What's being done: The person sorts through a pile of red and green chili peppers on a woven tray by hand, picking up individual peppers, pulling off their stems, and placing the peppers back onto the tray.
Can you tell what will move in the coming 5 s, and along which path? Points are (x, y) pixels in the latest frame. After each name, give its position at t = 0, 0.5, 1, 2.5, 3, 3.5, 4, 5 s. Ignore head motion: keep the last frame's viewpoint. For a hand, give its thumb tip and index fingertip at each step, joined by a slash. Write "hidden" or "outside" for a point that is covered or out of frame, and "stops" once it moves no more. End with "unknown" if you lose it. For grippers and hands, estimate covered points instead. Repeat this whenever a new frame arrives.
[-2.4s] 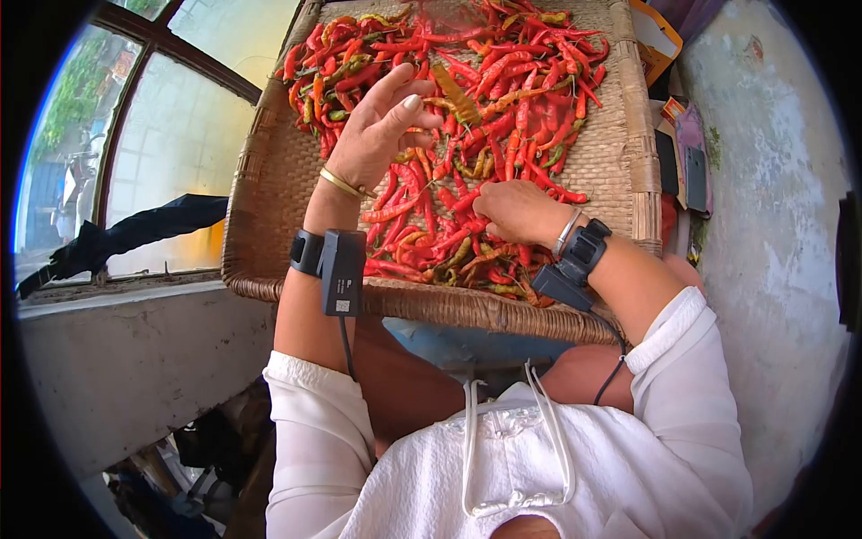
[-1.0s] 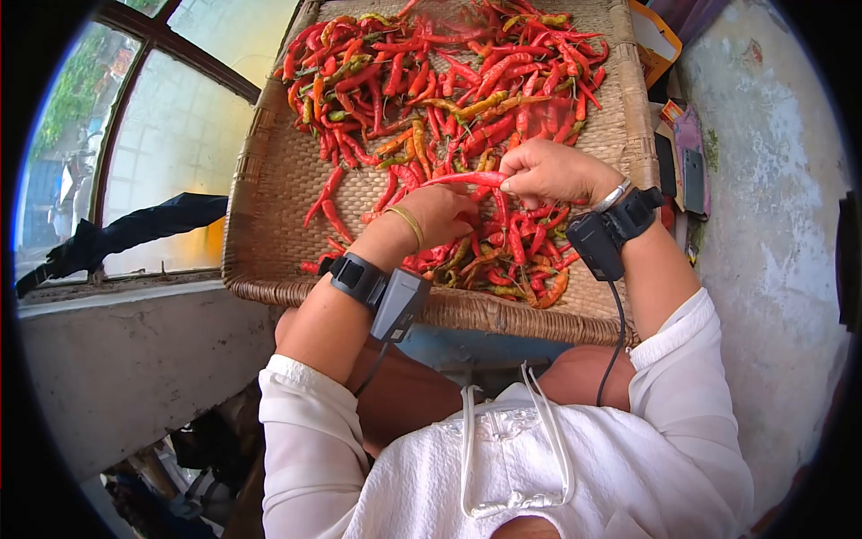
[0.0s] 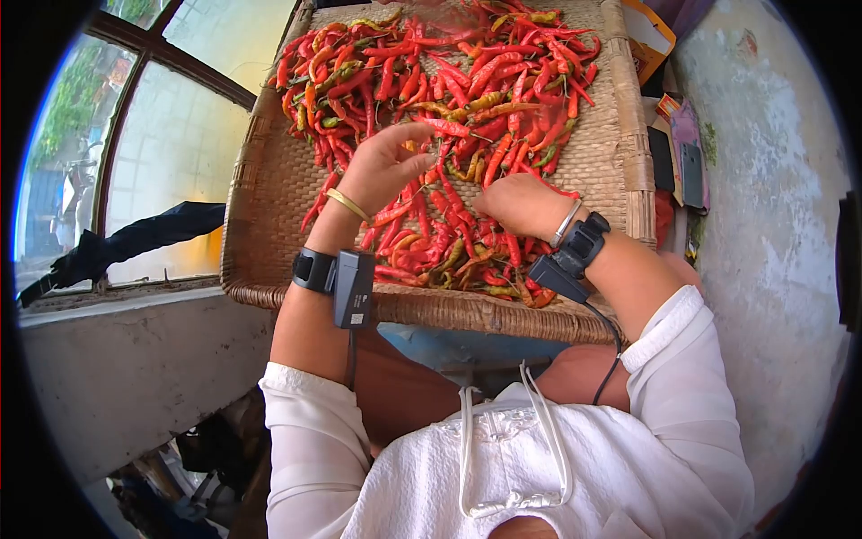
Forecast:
long red chili pepper: hidden hidden (451, 207) (415, 150) (436, 101) hidden hidden hidden
long bright red chili pepper: hidden hidden hidden hidden hidden (474, 182) (454, 194) (436, 62)
left hand: (432, 154)/(433, 130) (442, 228)/(462, 216) (450, 256)/(449, 238) (408, 124)/(413, 133) (398, 103)/(412, 95) (460, 189)/(455, 196) (443, 185)/(458, 170) (408, 134)/(406, 107)
right hand: (500, 214)/(491, 211) (511, 220)/(492, 214) (505, 251)/(498, 230) (492, 224)/(473, 208) (490, 234)/(482, 227) (488, 167)/(484, 166) (498, 186)/(489, 174) (474, 218)/(477, 218)

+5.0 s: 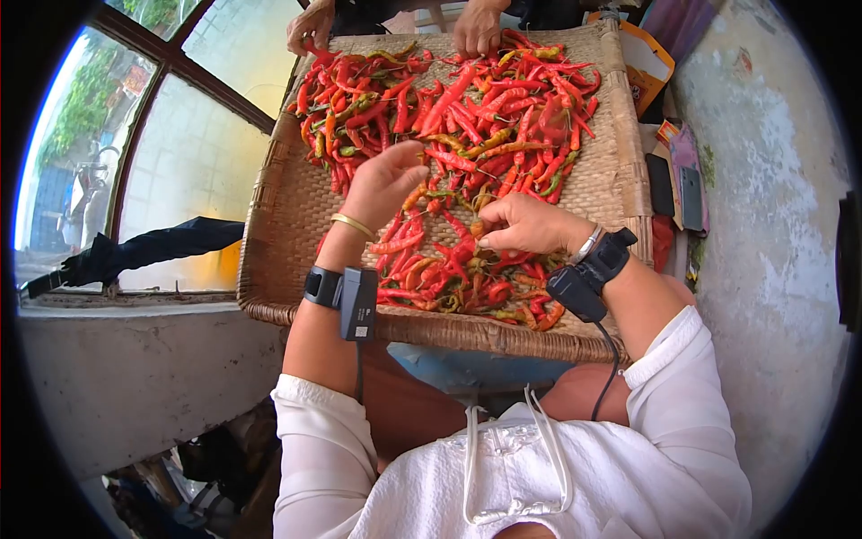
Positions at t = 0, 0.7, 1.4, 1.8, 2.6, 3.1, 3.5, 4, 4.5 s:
small orange chili pepper: (477, 229) (477, 197) hidden hidden hidden hidden hidden hidden hidden
short red chili pepper: hidden hidden (470, 244) (446, 215) (471, 202) hidden hidden hidden hidden
curved green chili pepper: hidden (504, 241) (499, 245) (482, 223) (498, 186) (495, 191) (467, 197) (483, 199) hidden
left hand: (422, 166)/(421, 141) (472, 235)/(461, 242) (464, 261)/(452, 244) (450, 232)/(439, 220) (474, 220)/(473, 219) (447, 168)/(452, 154) (468, 225)/(457, 236) (470, 205)/(467, 183) (442, 171)/(446, 177)
right hand: (483, 246)/(485, 246) (489, 190)/(484, 202) (515, 273)/(524, 255) (484, 243)/(500, 242) (490, 192)/(491, 210) (488, 197)/(497, 216) (486, 225)/(487, 215) (514, 241)/(510, 236) (508, 178)/(513, 187)

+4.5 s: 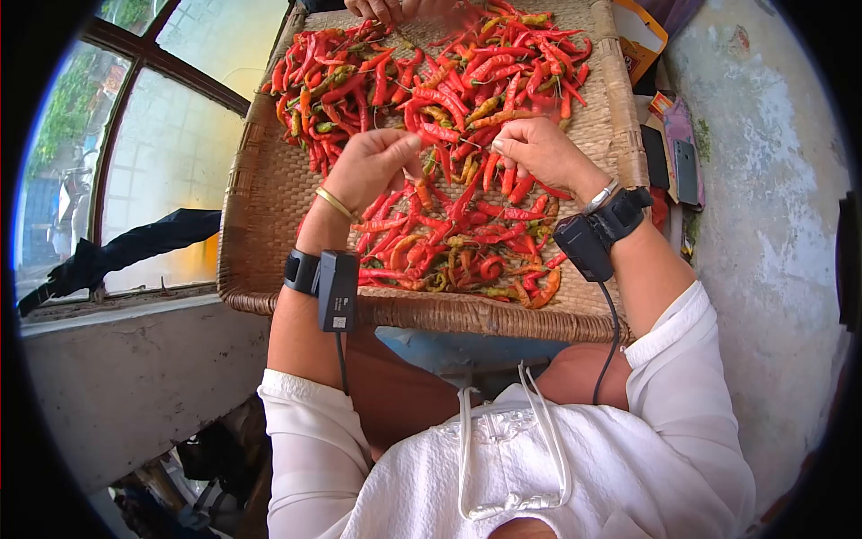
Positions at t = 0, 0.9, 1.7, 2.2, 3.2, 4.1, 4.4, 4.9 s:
plump red chili pepper: hidden hidden hidden (462, 171) (433, 148) hidden hidden hidden
thin red-orange chili pepper: hidden hidden hidden hidden hidden (449, 191) (459, 125) hidden
left hand: (423, 140)/(427, 148) (441, 221)/(431, 217) (451, 197)/(449, 184) (474, 201)/(473, 190) (450, 174)/(449, 174) (445, 240)/(444, 224) stops
right hand: (496, 147)/(501, 157) (510, 211)/(511, 209) (493, 226)/(498, 214) (466, 166)/(466, 175) (474, 156)/(473, 163) (486, 197)/(488, 194) (484, 126)/(475, 122) (499, 246)/(501, 233)

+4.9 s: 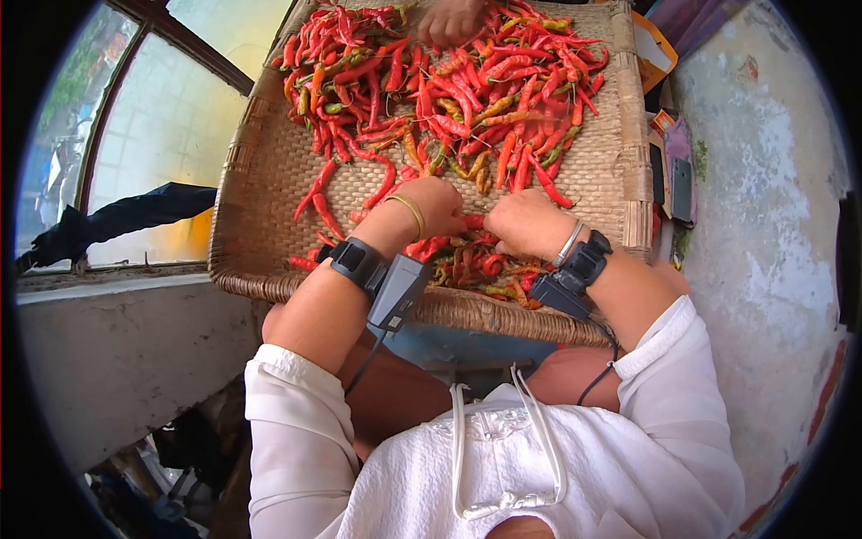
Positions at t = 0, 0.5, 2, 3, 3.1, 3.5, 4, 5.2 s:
thick red chili pepper: (475, 221) (508, 194) (497, 89) hidden hidden hidden hidden hidden
long orange chili pepper: hidden hidden hidden (496, 167) (500, 168) (496, 136) hidden hidden
left hand: (452, 228)/(446, 220) (454, 226)/(447, 220) (492, 197)/(484, 182) (487, 178)/(481, 152) (488, 180)/(482, 172) (455, 151)/(445, 164) (483, 171)/(483, 139) (460, 147)/(450, 101)
right hand: (504, 244)/(507, 232) (506, 200)/(504, 199) (507, 73)/(507, 82) (512, 165)/(504, 159) (512, 173)/(506, 166) (547, 140)/(553, 133) (534, 149)/(544, 144) (527, 157)/(529, 141)

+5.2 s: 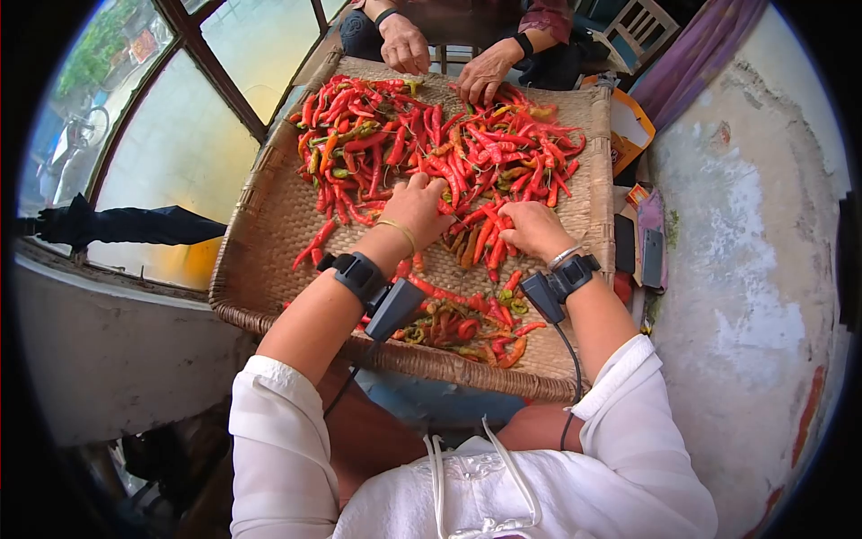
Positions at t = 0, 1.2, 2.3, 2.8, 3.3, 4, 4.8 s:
red chili pepper: (469, 220) (495, 217) hidden hidden hidden hidden hidden
red chili pepper: hidden hidden (446, 270) (466, 255) hidden hidden hidden
left hand: (446, 222)/(442, 181) (446, 273)/(454, 258) (450, 214)/(443, 190) (462, 259)/(463, 259) (431, 197)/(429, 181) (454, 239)/(448, 230) (438, 266)/(433, 256)
right hand: (504, 234)/(507, 220) (503, 228)/(502, 226) (464, 269)/(459, 254) (475, 241)/(467, 240) (497, 210)/(494, 216) (471, 251)/(465, 237) (481, 224)/(475, 213)

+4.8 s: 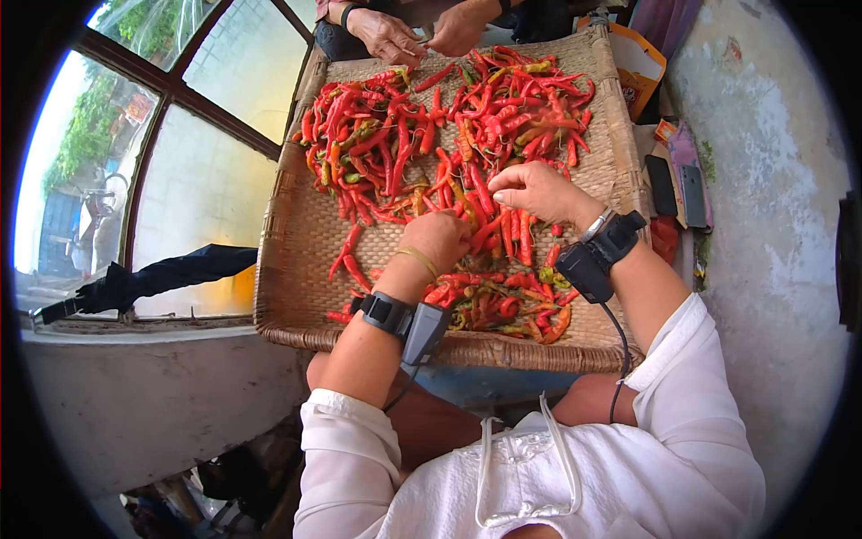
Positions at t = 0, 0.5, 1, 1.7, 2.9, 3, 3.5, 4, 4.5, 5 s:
green-tipped yellow chili pepper: hidden hidden hidden hidden (501, 192) (487, 175) (449, 157) (438, 125) (403, 103) (403, 103)
red chili pepper: hidden hidden hidden hidden hidden hidden hidden hidden (487, 229) (464, 155)
left hand: (465, 249)/(460, 238) (480, 253)/(480, 248) (435, 188)/(433, 178) (446, 221)/(453, 206) (486, 201)/(488, 192) (471, 187)/(474, 178) (428, 169)/(439, 168) (411, 153)/(419, 134) (481, 247)/(480, 224) (445, 172)/(452, 167)
right hand: (497, 199)/(490, 187) (492, 229)/(489, 220) (525, 204)/(527, 198) (515, 225)/(516, 224) (454, 323)/(433, 304) (451, 327)/(426, 306) (507, 222)/(503, 200) (506, 194)/(505, 183) (507, 229)/(493, 207) (526, 204)/(534, 198)

